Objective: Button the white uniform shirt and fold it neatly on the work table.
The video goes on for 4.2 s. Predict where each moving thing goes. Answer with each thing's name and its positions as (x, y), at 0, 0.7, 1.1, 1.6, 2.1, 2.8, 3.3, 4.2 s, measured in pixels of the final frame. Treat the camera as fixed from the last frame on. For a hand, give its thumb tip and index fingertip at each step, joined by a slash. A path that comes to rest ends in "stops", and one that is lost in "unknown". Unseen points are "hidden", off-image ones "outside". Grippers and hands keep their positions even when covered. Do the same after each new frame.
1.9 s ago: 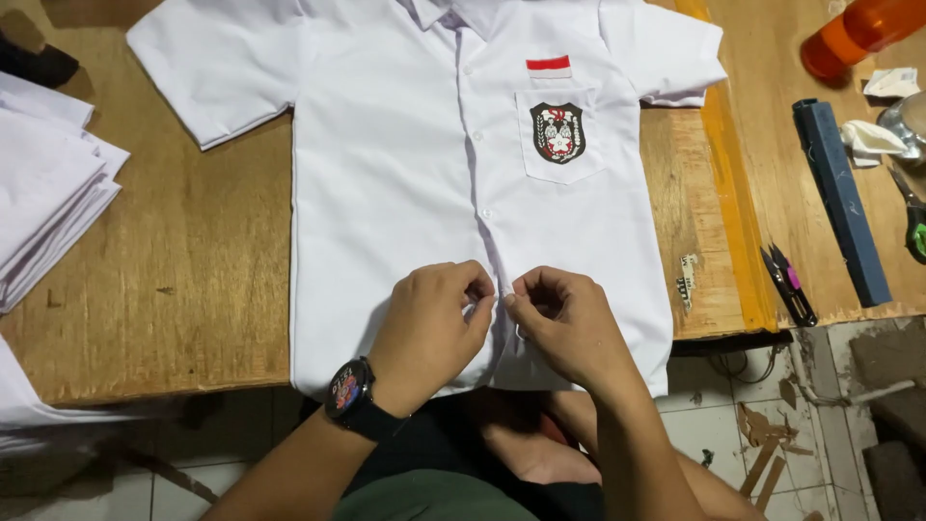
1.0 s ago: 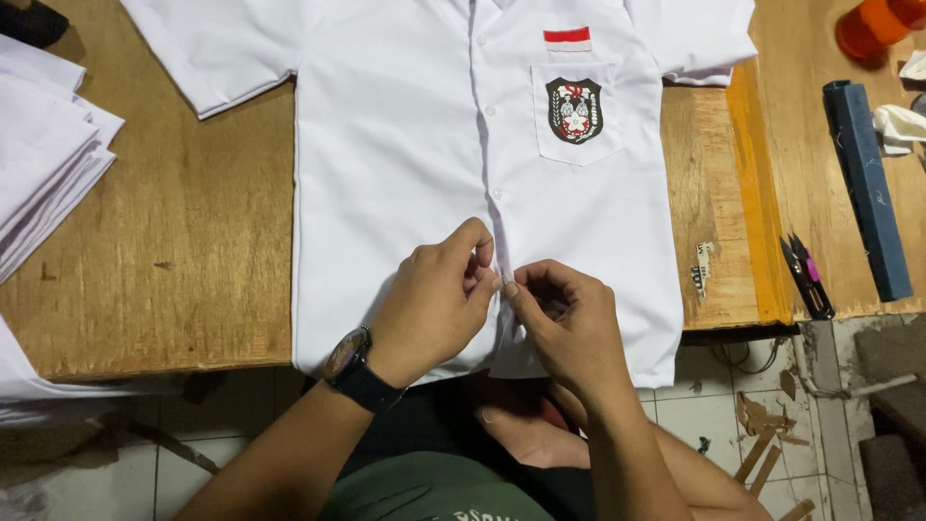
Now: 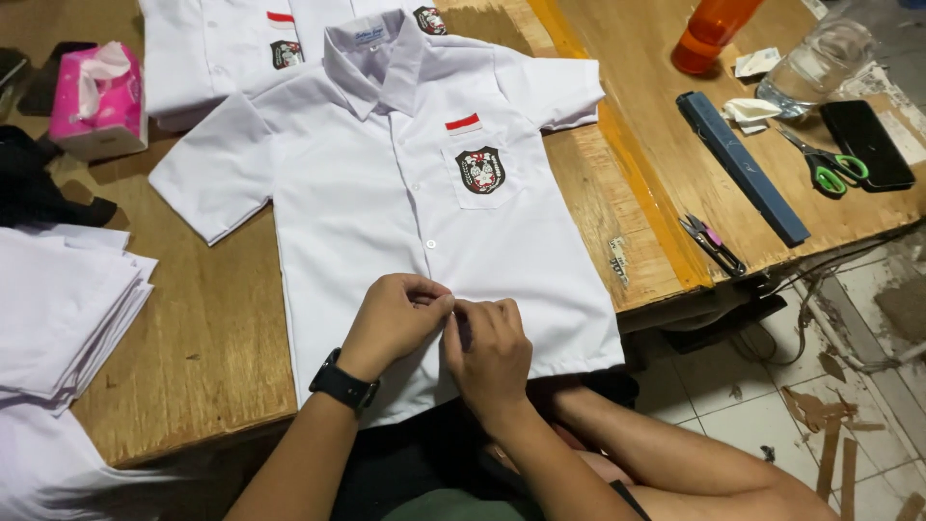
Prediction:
left hand: (450, 302)/(448, 298) (444, 295)/(420, 281) (440, 293)/(420, 284) (447, 297)/(416, 282) (443, 296)/(416, 284) (438, 291)/(413, 280) (438, 289)/(417, 284) (445, 327)/(427, 298)

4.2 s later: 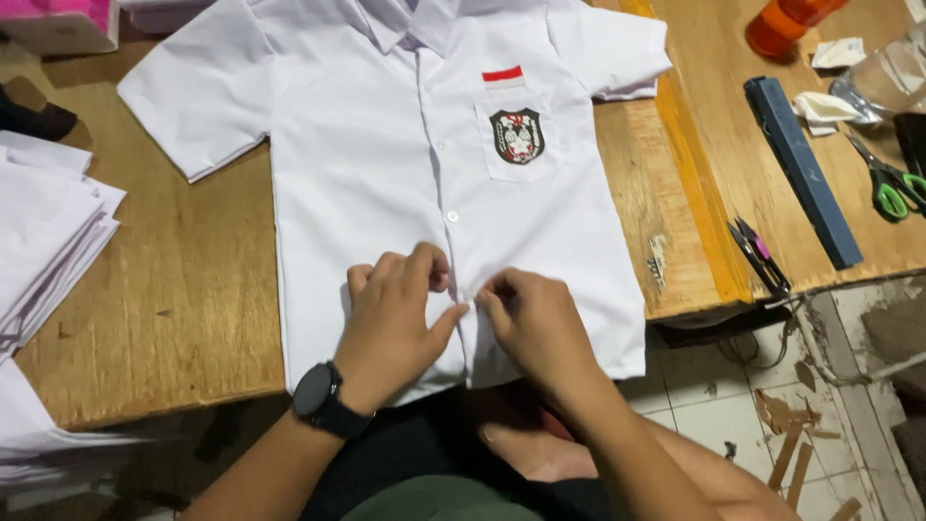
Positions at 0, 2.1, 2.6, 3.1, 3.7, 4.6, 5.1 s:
white short-sleeved uniform shirt: (446, 203) (510, 185) (511, 195) (513, 195) (521, 187) (471, 261) (465, 281)
left hand: (460, 314)/(445, 280) outside outside (385, 151)/(437, 139) (429, 178)/(437, 179) (291, 350)/(331, 294) (361, 344)/(422, 306)
right hand: (483, 296)/(487, 292) (538, 399)/(551, 370) unknown

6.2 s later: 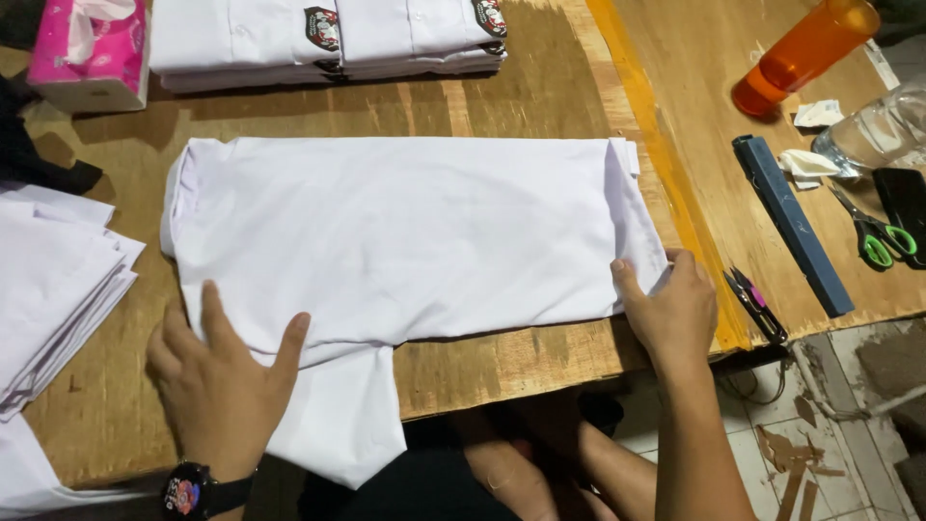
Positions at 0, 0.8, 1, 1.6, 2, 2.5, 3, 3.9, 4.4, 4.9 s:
white short-sleeved uniform shirt: (405, 246) (426, 262) (433, 264) (426, 265) (417, 308) (409, 310) (421, 315) (394, 261) (419, 229) (427, 274)
left hand: (302, 326)/(204, 288) (346, 207)/(325, 148) (350, 207)/(325, 156) (287, 214)/(278, 178) (258, 391)/(260, 345) (288, 251)/(212, 283) (281, 281)/(249, 284) (179, 167)/(145, 141) (241, 309)/(148, 329) (244, 399)/(170, 371)
right hand: (620, 263)/(665, 260) (621, 159)/(614, 163) (641, 161)/(638, 142) (635, 203)/(634, 189) (709, 332)/(651, 306) (608, 216)/(632, 239) (634, 222)/(658, 207) (704, 168)/(727, 141) (655, 234)/(677, 260) (666, 296)/(697, 284)

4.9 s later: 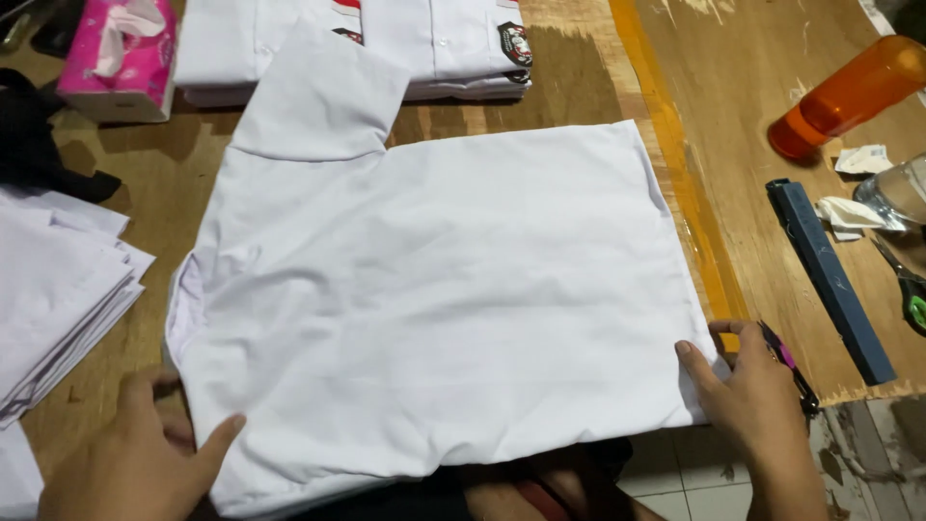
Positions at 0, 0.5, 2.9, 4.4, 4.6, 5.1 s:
white short-sleeved uniform shirt: (434, 304) (424, 302) (422, 300) (420, 283) (417, 272) (412, 281)
left hand: (239, 421)/(169, 386) (285, 293)/(243, 229) (219, 210)/(155, 194) (384, 117)/(374, 111) (425, 200)/(434, 146) (420, 266)/(415, 170)
right hand: (685, 346)/(719, 334) (607, 324)/(631, 271) (655, 227)/(660, 238) (620, 132)/(640, 123) (570, 165)/(592, 118) (613, 168)/(635, 139)

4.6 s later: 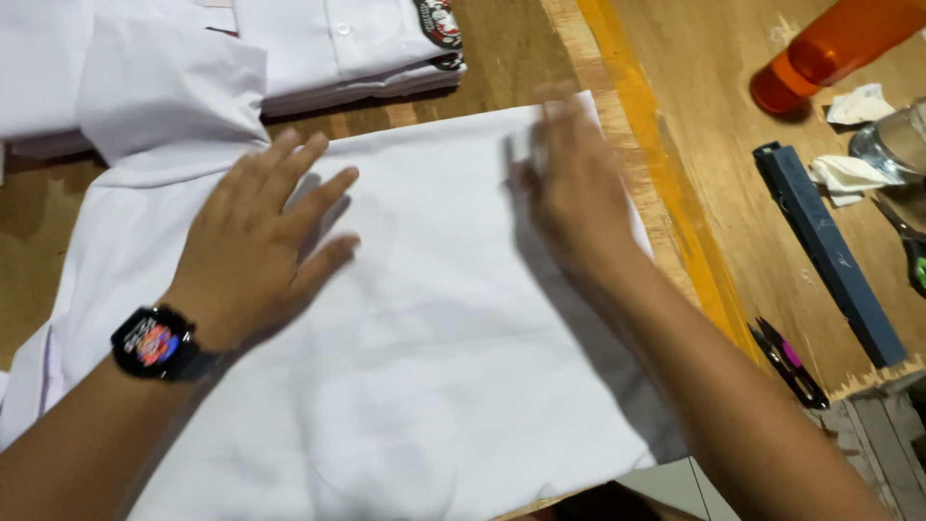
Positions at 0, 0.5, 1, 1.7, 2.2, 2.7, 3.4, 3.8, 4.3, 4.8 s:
white short-sleeved uniform shirt: (354, 326) (335, 324) (332, 330) (343, 324) (323, 321) (327, 314) (331, 294) (333, 307) (338, 309) (376, 297)
left hand: (347, 240)/(346, 169) (359, 312)/(332, 196) (358, 319)/(336, 198) (347, 306)/(318, 196) (301, 391)/(257, 264) outside/(265, 435) outside outside (644, 495)/(674, 413) (650, 491)/(681, 402)
right hand: (520, 161)/(538, 101) (572, 156)/(593, 114) (582, 72)/(593, 97) (537, 129)/(583, 64) (567, 294)/(603, 222) (542, 487)/(567, 396) (686, 419)/(697, 427) (718, 440)/(750, 426) (655, 465)/(653, 453) (670, 448)/(669, 454)

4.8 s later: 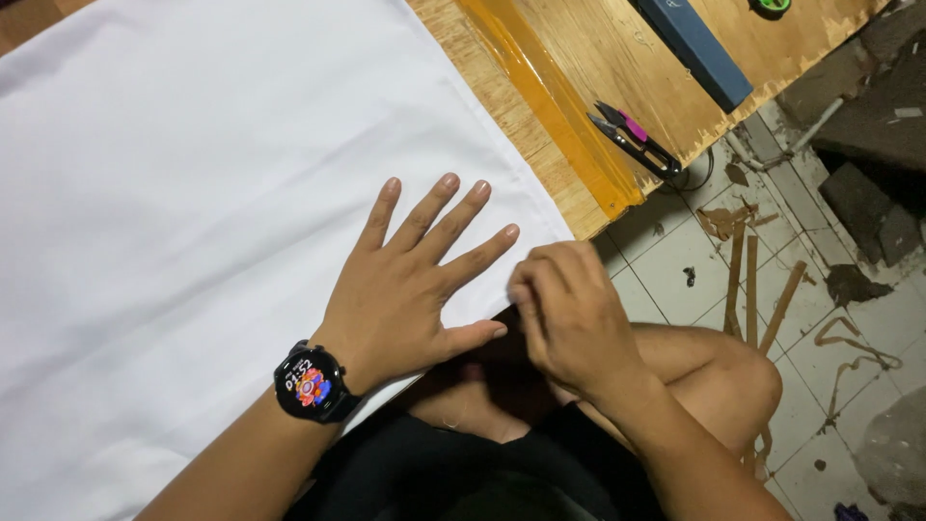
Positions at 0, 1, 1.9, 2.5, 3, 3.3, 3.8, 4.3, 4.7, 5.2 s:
white short-sleeved uniform shirt: (203, 246) (248, 240) (254, 236) (252, 231) (261, 256) stops
left hand: (508, 327)/(518, 228) (432, 400)/(431, 279) (223, 480)/(131, 401) (227, 486)/(134, 400) (235, 517)/(171, 449) (285, 479)/(221, 394) (293, 474)/(235, 390) (296, 464)/(245, 389) (292, 466)/(243, 392) (295, 457)/(249, 378)
right hand: (526, 279)/(532, 285) (464, 292)/(461, 209) (195, 443)/(164, 444) (194, 471)/(226, 470) (521, 416)/(513, 360) (461, 425)/(455, 378) (489, 370)/(489, 371) (612, 329)/(613, 311) (484, 373)/(487, 377) (682, 296)/(765, 259)

